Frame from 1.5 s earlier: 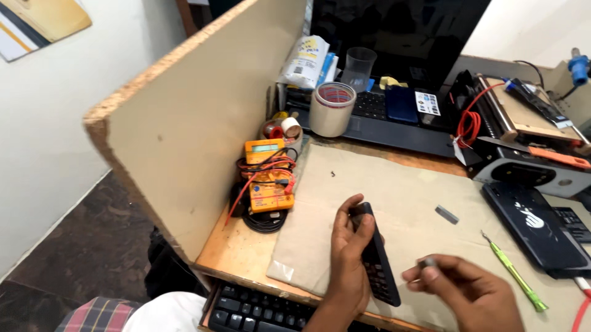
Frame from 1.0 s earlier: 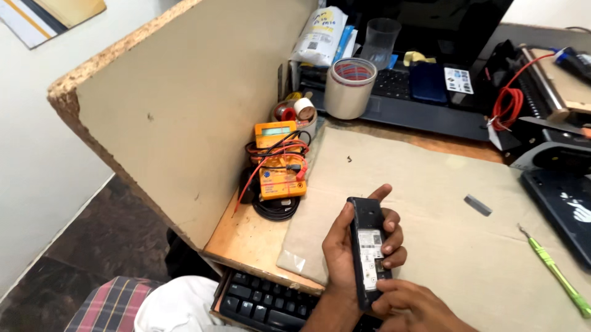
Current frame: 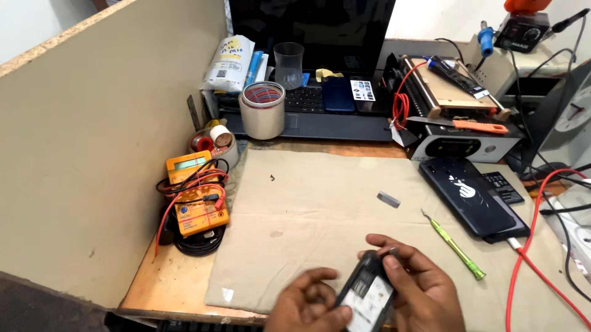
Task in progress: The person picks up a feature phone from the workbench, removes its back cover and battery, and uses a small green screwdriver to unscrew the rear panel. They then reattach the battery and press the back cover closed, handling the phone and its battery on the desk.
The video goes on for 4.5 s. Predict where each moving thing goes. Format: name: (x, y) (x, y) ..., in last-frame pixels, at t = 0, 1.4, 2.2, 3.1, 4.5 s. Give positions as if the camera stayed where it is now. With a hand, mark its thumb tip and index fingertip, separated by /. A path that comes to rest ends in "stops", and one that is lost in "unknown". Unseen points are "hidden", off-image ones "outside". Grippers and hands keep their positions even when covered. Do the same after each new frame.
black feature phone: (367, 295) (336, 278) (303, 262) (300, 263) (311, 266)
small green screwdriver: (454, 245) (454, 245) (407, 283) (384, 271) (358, 268)
flat gray metal blade: (388, 252) (375, 272) (365, 254) stops
left hand: (343, 311)/(335, 278) (335, 260)/(335, 248) (273, 230)/(309, 211) (274, 229)/(309, 213) (292, 231)/(323, 222)
right hand: (391, 261)/(380, 253) (374, 274)/(379, 257) (424, 282)/(428, 278) (383, 268)/(394, 283) (356, 276)/(371, 291)

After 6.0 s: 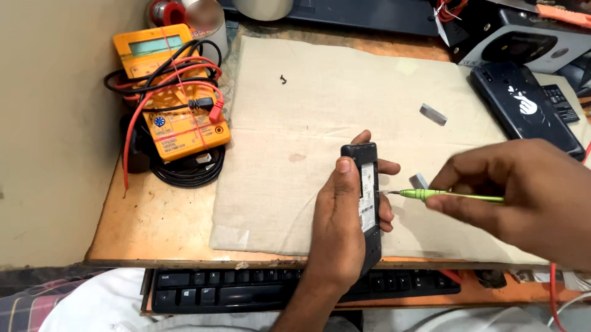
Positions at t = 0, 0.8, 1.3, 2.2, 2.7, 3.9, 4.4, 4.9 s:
small green screwdriver: (445, 195) (454, 203) (449, 199) (447, 195) (414, 192) (462, 177) (469, 186) (480, 175)
right hand: (428, 207)/(440, 207) (428, 183)/(455, 222) (416, 205)/(435, 201) (421, 214)/(440, 208) (423, 199)/(456, 213) (464, 179)/(462, 149) (472, 194)/(470, 147) (490, 187)/(496, 161)

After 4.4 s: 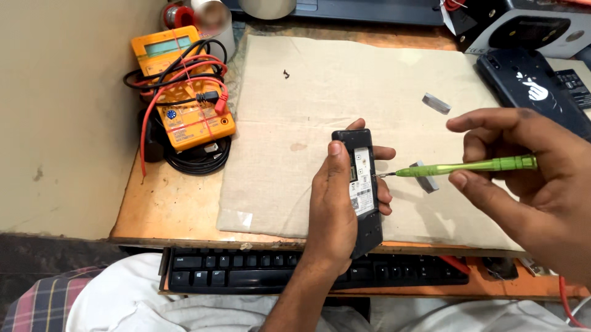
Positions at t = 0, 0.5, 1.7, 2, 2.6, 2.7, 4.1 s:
black feature phone: (361, 190) (363, 193) (324, 148) (277, 168) (258, 166) (259, 167) (317, 183)
small green screwdriver: (462, 168) (476, 158) (464, 173) stops
flat gray metal blade: (436, 102) (436, 102) (436, 102) (436, 102) (436, 102) (434, 106) (404, 154)
left hand: (334, 145)/(362, 124) (337, 146)/(364, 125) (295, 82)/(338, 69) (224, 117)/(278, 91) (205, 124)/(258, 94) (206, 124)/(259, 96) (331, 159)/(330, 147)
right hand: (457, 171)/(456, 127) (481, 167)/(487, 142) (414, 152)/(413, 143) (354, 129)/(355, 131) (291, 61)/(288, 59) (334, 60)/(334, 54) (407, 161)/(416, 136)

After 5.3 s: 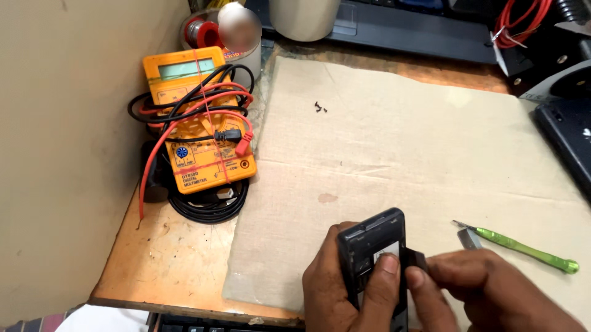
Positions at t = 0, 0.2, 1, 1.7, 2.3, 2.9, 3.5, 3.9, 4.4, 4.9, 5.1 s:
black feature phone: (374, 275) (384, 279) (403, 300) (416, 308) (406, 303) (406, 307) (409, 307) (406, 304) (405, 311) stops
flat gray metal blade: (416, 260) (424, 260) (432, 277) (442, 285) (416, 290) (425, 302) (423, 298) (410, 301) (418, 310) (409, 316) (409, 317)
left hand: (385, 253)/(384, 237) (393, 261)/(397, 247) (418, 263)/(420, 248) (397, 250)/(426, 280) (385, 246)/(421, 278) (383, 232)/(436, 258) (383, 240)/(428, 267) (377, 244)/(423, 247) (367, 233)/(436, 247) (379, 246)/(429, 245) (381, 245)/(431, 244)
right hand: (425, 272)/(432, 267) (438, 274)/(441, 265) (440, 299)/(436, 288) (454, 296)/(449, 290) (419, 308)/(420, 293) (442, 311)/(432, 299) (426, 316)/(423, 302) (423, 322)/(418, 314) (432, 321)/(428, 313) outside/(408, 326) outside/(408, 326)

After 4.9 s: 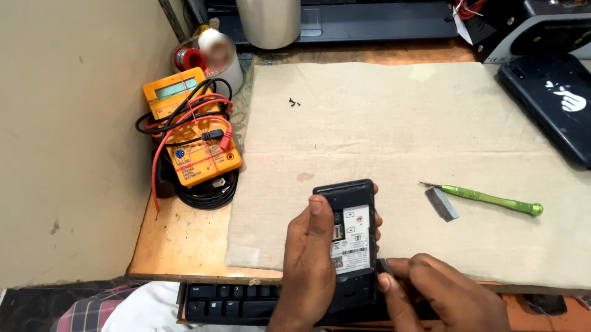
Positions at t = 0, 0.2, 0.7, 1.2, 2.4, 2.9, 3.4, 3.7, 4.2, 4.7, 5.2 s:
black feature phone: (349, 243) (347, 243) (342, 242) (346, 244) (377, 153) (379, 162) (375, 166) (356, 157) (341, 156) (375, 191) (391, 202)
flat gray metal blade: (383, 267) (380, 265) (380, 265) (380, 277) (420, 185) (419, 200) (437, 221) (419, 211) (395, 220) (436, 131) (455, 199)
left hand: (315, 195)/(370, 195) (314, 193)/(370, 194) (299, 186)/(366, 187) (307, 194)/(367, 191) (332, 94)/(392, 100) (334, 103)/(395, 110) (326, 111)/(390, 113) (298, 117)/(360, 104) (268, 131)/(324, 100) (394, 230)/(338, 128) (439, 229)/(377, 155)
right hand: (381, 281)/(382, 275) (380, 278)/(379, 272) (378, 274)/(377, 272) (380, 291)/(376, 280) (425, 199)/(417, 203) (424, 206)/(413, 209) (431, 216)/(418, 234) (421, 207)/(404, 213) (395, 208)/(379, 214) (422, 142)/(424, 139) (464, 216)/(459, 203)

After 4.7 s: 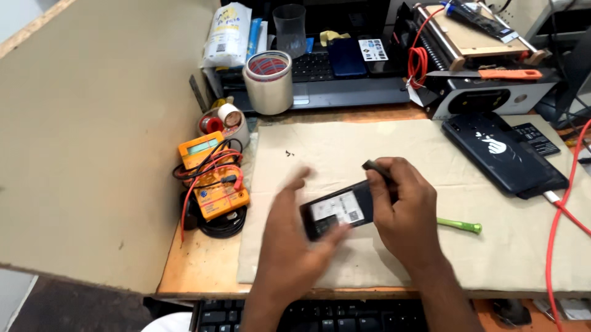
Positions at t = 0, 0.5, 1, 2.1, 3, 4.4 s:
black feature phone: (340, 208) (349, 214) (345, 219) (349, 217) (347, 211) (325, 222)
flat gray metal blade: (376, 169) (390, 211) (377, 213) (375, 210) (388, 212) (338, 217)
left hand: (352, 232)/(313, 169) (381, 230)/(337, 184) (373, 228)/(338, 185) (367, 235)/(341, 189) (373, 226)/(342, 183) (317, 192)/(302, 185)
right hand: (367, 176)/(370, 175) (396, 222)/(394, 214) (382, 223)/(383, 213) (378, 218)/(377, 208) (391, 213)/(384, 209) (339, 224)/(344, 216)

